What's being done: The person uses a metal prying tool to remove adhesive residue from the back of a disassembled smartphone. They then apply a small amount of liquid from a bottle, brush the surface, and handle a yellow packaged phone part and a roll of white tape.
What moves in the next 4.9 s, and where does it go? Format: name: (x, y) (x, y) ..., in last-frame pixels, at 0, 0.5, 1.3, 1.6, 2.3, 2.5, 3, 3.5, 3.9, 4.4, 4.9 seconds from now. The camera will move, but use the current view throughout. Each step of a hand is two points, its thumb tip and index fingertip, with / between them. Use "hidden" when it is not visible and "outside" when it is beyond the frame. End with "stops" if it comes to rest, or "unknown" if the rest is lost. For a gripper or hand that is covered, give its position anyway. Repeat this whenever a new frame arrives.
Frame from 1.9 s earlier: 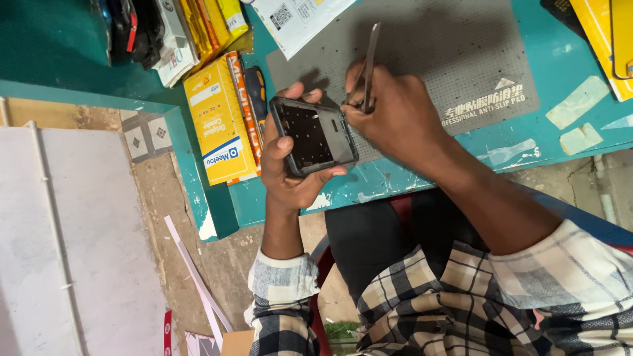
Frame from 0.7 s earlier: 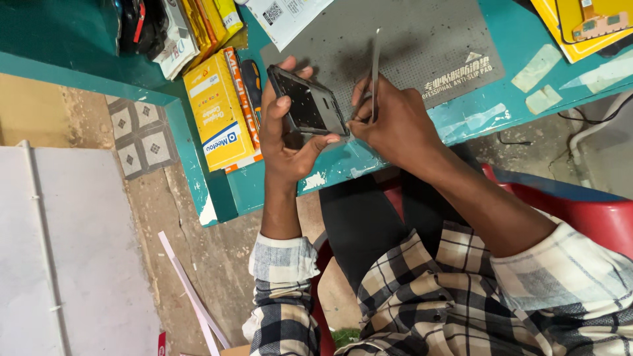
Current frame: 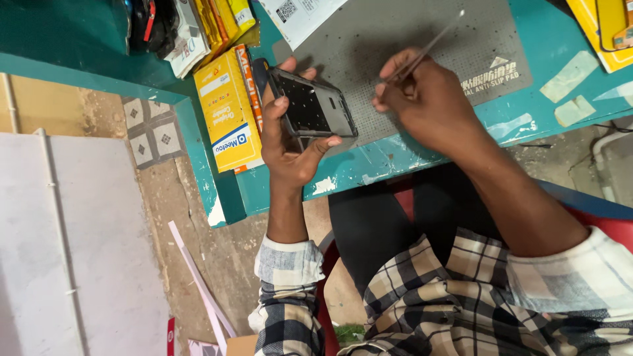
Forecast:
metal tweezers: (420, 55) (385, 38) (379, 41) (381, 46) (395, 74) (400, 76) (397, 72) (389, 69) stops
right hand: (380, 90)/(387, 78) (349, 73)/(364, 52) (348, 79)/(358, 62) (350, 87)/(359, 73) (361, 113)/(370, 103) (362, 115)/(371, 105) (364, 115)/(370, 104) (363, 114)/(366, 106) (364, 113)/(367, 104) (361, 106)/(362, 97) (362, 115)/(363, 107)

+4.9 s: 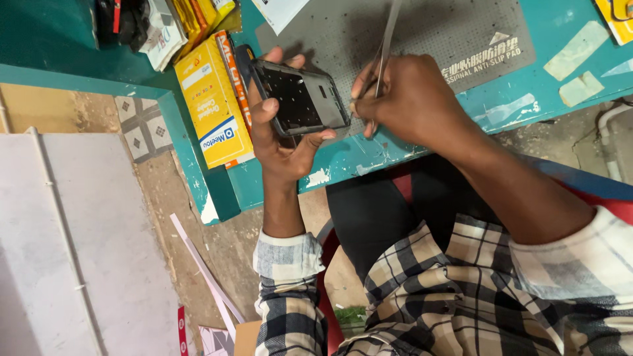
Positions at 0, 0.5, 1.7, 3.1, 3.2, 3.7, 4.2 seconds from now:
metal tweezers: (384, 55) (390, 64) (557, 65) (551, 131) (564, 105) (396, 35) (375, 44)
left hand: (337, 138)/(280, 102) (337, 138)/(281, 102) (346, 138)/(300, 103) (347, 138)/(303, 103) (346, 137)/(301, 102) (333, 145)/(285, 104) (332, 146)/(278, 104)
right hand: (359, 107)/(360, 98) (359, 99)/(361, 93) (473, 89)/(494, 67) (495, 120)/(493, 100) (506, 102)/(511, 89) (349, 69)/(363, 52) (338, 79)/(352, 64)

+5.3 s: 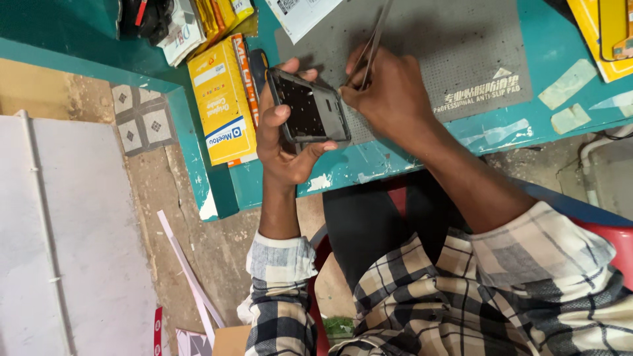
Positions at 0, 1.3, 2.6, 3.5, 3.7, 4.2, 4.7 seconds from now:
disassembled smartphone frame: (309, 107) (309, 112) (309, 112) (319, 123) stops
metal tweezers: (372, 47) (386, 97) (379, 71) (426, 83) (399, 88) (405, 95) (394, 120)
left hand: (336, 152)/(289, 108) (337, 152)/(291, 112) (341, 153)/(290, 114) (354, 154)/(315, 138) (354, 155)/(322, 145) (355, 156)/(319, 141) (355, 154)/(317, 135)
right hand: (344, 95)/(355, 78) (354, 128)/(363, 113) (356, 128)/(362, 111) (375, 130)/(378, 121) (367, 143)/(362, 117) (376, 145)/(377, 131) (388, 156)/(392, 140)

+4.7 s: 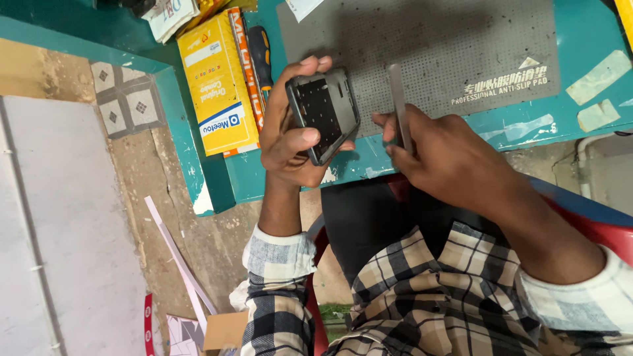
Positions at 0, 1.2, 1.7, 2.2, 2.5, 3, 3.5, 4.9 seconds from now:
disassembled smartphone frame: (323, 115) (320, 105) (327, 110) (313, 115) (309, 116) (314, 97) (315, 103) (317, 106)
metal tweezers: (401, 111) (453, 68) (444, 49) (407, 24) (396, 20) (396, 21) (390, 19) (408, 55)
left hand: (361, 149)/(322, 129) (351, 152)/(315, 108) (354, 153)/(314, 108) (343, 155)/(292, 115) (282, 135)/(286, 69) (344, 147)/(275, 94) (345, 150)/(279, 96) (350, 151)/(294, 110)
right hand: (393, 150)/(397, 133) (430, 91)/(417, 83) (390, 90)/(395, 76) (356, 76)/(368, 62) (349, 75)/(360, 57) (351, 72)/(359, 55) (351, 81)/(358, 66) (366, 103)/(367, 98)

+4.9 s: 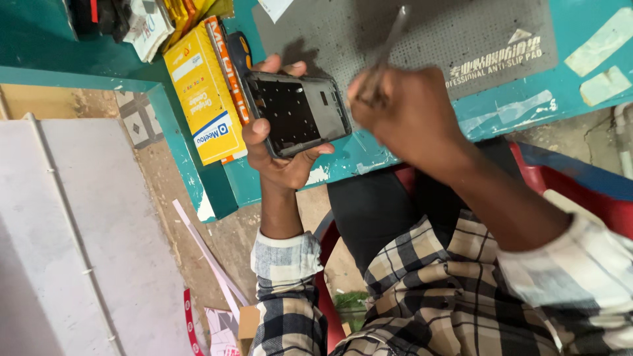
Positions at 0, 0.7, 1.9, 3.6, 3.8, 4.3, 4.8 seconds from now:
disassembled smartphone frame: (299, 113) (294, 114) (294, 119) (268, 129) (276, 129) (267, 133) (260, 142)
metal tweezers: (384, 57) (386, 56) (379, 64) (336, 66) stops
green and black toothbrush: hidden hidden hidden hidden (355, 214) (302, 231) (299, 225)
left hand: (338, 153)/(272, 119) (304, 148)/(259, 91) (330, 150)/(267, 135) (225, 149)/(257, 80) (232, 153)/(277, 87) (241, 165)/(284, 107) (228, 173)/(264, 107)
right hand: (356, 104)/(358, 99) (355, 107)/(357, 103) (356, 119)/(355, 115) unknown

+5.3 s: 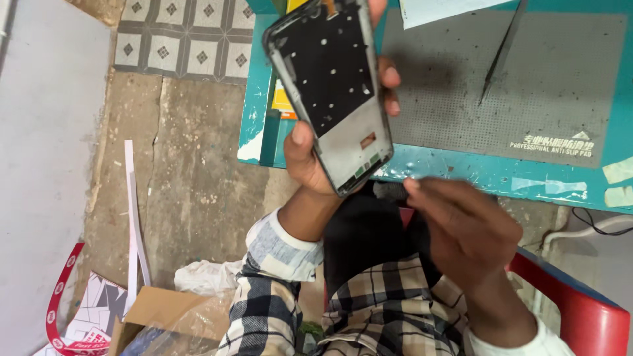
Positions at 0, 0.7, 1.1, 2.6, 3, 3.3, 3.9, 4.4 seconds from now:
disassembled smartphone frame: (330, 94) (347, 97) (350, 97) (365, 204) (371, 218) (381, 221) (380, 213) (415, 173)
green and black toothbrush: (420, 195) (448, 170) (456, 161) (501, 171) (507, 169) (509, 170) (513, 173) (533, 187)
left hand: (294, 128)/(350, 64) (302, 105)/(367, 64) (306, 106)/(371, 66) (382, 257)/(321, 138) (394, 263)/(328, 176) (365, 249)/(363, 198) (378, 252)/(327, 183) (393, 241)/(355, 100)
right hand: (413, 198)/(409, 186) (402, 174)/(390, 172) (402, 172)/(384, 169) (482, 166)/(465, 160) (488, 163)/(469, 152) (490, 164)/(473, 155) (500, 169)/(485, 152) (522, 185)/(505, 171)

